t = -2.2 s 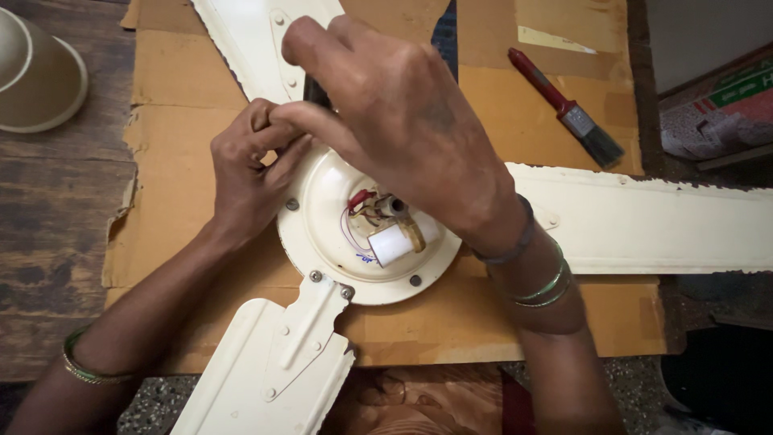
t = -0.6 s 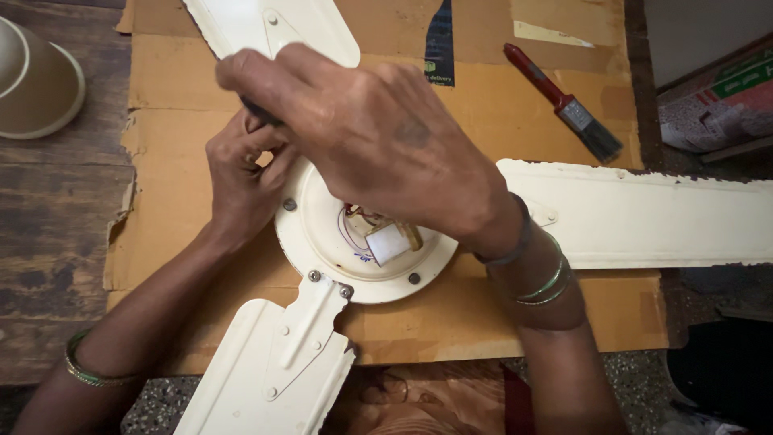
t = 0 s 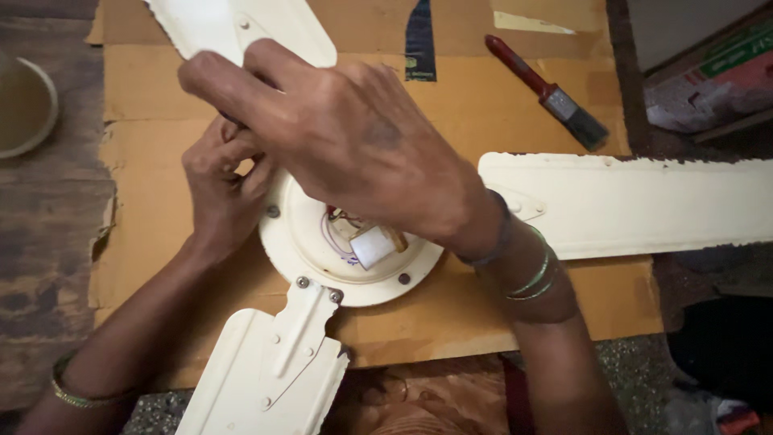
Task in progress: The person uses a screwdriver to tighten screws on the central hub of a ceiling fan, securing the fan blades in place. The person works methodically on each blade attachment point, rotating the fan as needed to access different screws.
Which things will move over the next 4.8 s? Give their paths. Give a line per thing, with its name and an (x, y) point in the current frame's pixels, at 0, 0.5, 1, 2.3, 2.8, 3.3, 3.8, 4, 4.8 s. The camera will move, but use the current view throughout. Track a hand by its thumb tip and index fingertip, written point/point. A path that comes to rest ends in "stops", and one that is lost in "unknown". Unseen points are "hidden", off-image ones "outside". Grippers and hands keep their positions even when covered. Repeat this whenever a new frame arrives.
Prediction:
black-handled screwdriver: (234, 118) (252, 101) (266, 121) (242, 113) (252, 94) (255, 99) (283, 68) (316, 53) (298, 71)
left hand: (277, 153)/(277, 139) (278, 148)/(277, 134) (277, 146)/(279, 126) (276, 146)/(275, 134) (281, 146)/(280, 129) (277, 148)/(273, 136) (286, 146)/(284, 128) (295, 141)/(293, 116) (287, 132)/(289, 102)
right hand: (246, 105)/(185, 59) (221, 124)/(194, 52) (266, 140)/(213, 59) (232, 117)/(204, 59) (224, 113)/(200, 32) (240, 116)/(219, 46) (256, 84)/(233, 6) (290, 78)/(285, 5) (273, 85)/(269, 30)

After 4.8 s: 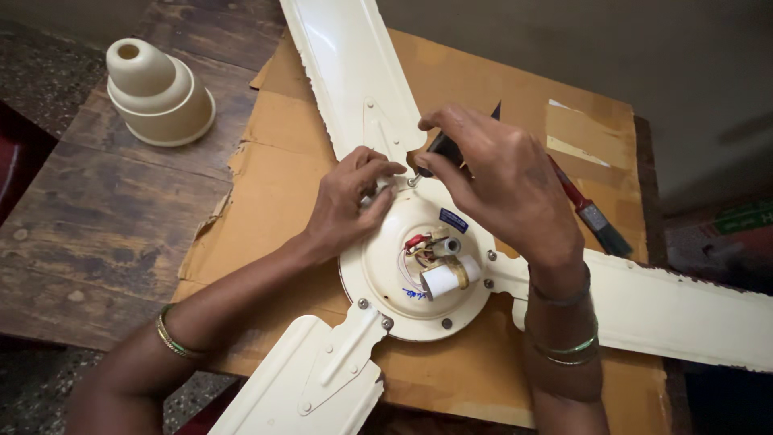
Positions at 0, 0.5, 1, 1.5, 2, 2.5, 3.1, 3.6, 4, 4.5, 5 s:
black-handled screwdriver: (440, 152) (440, 151) (437, 153) (430, 155) (432, 157) (434, 160) (448, 168) (429, 175) (421, 178) (436, 178) (428, 170)
left hand: (391, 191)/(400, 170) (412, 189)/(411, 173) stops
right hand: (419, 157)/(430, 124) (420, 156)/(428, 124) (423, 160)/(428, 128) (418, 163)/(423, 131) (426, 170)/(425, 134) (422, 175)/(429, 134) (430, 176)/(441, 140) (440, 181)/(429, 150) (425, 186)/(416, 160) (427, 191)/(430, 153) (431, 178)/(431, 153)

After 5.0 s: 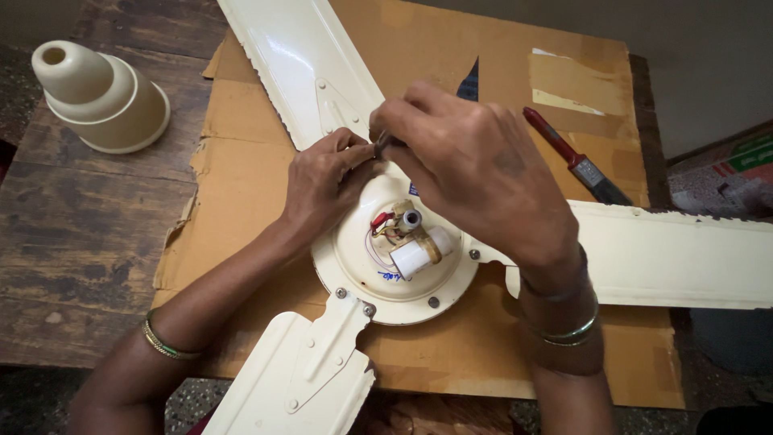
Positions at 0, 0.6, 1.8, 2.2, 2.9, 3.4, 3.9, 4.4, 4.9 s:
black-handled screwdriver: (386, 143) (398, 135) (395, 144) (394, 144) (389, 159) (395, 156) (387, 153) (395, 145) (395, 140)
right hand: (392, 151)/(388, 123) (392, 150)/(399, 115) (387, 161)/(393, 120) (387, 167)/(397, 123) (401, 182)/(389, 138) (389, 170)/(397, 138) (382, 166)/(390, 138) (385, 168)/(400, 128) (382, 165)/(402, 122)

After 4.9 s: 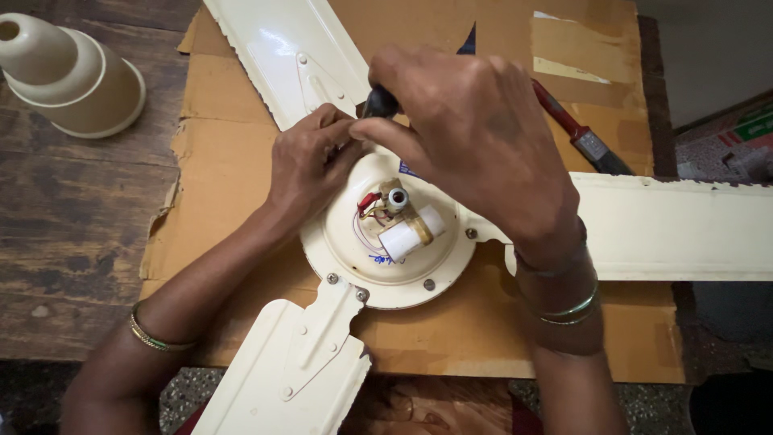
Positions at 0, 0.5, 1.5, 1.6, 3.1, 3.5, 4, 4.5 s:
black-handled screwdriver: (380, 104) (381, 106) (384, 111) (385, 101) (394, 100) (387, 113) (385, 114) (378, 125)
right hand: (367, 133)/(387, 83) (375, 122)/(388, 86) (374, 132)/(386, 84) (371, 131)/(387, 76) (373, 127)/(407, 84) (380, 127)/(396, 90) (380, 130)/(394, 90) (394, 114)/(383, 93)

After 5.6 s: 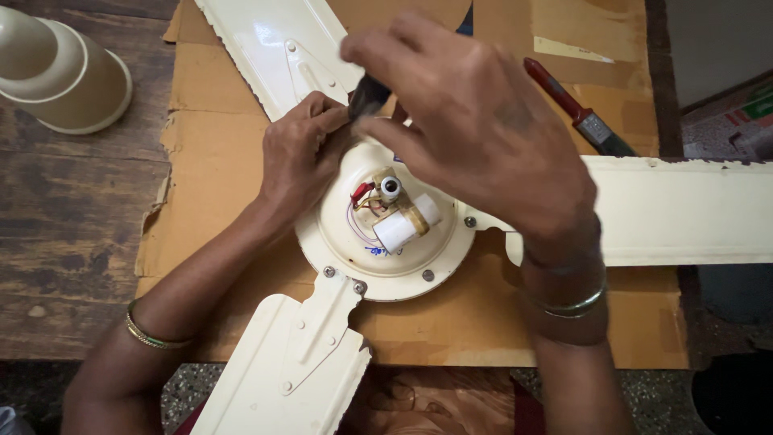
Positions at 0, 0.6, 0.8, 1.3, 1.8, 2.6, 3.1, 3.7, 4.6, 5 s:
black-handled screwdriver: (368, 95) (369, 95) (368, 109) (366, 103) (372, 86) (358, 107) (362, 97) (362, 115) stops
right hand: (364, 115)/(362, 60) (359, 108)/(364, 65) (368, 127)/(358, 74) (370, 111)/(364, 72) (363, 109)/(374, 55) (361, 109)/(349, 70) (354, 119)/(363, 71) (356, 124)/(349, 77) (361, 121)/(359, 79) (368, 120)/(361, 87)

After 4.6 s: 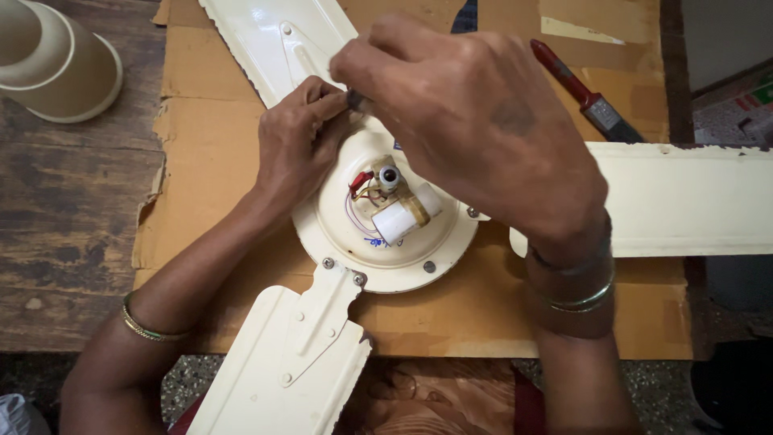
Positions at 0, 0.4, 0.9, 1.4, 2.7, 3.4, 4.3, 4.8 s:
black-handled screwdriver: (356, 98) (357, 103) (367, 94) (366, 88) (365, 91) (369, 88) (370, 94) (380, 81)
right hand: (358, 104)/(355, 58) (365, 102)/(357, 67) (357, 117)/(374, 70) (358, 123)/(375, 60) (377, 99)/(368, 53) (362, 114)/(371, 61) (379, 113)/(374, 63) (363, 111)/(386, 41)

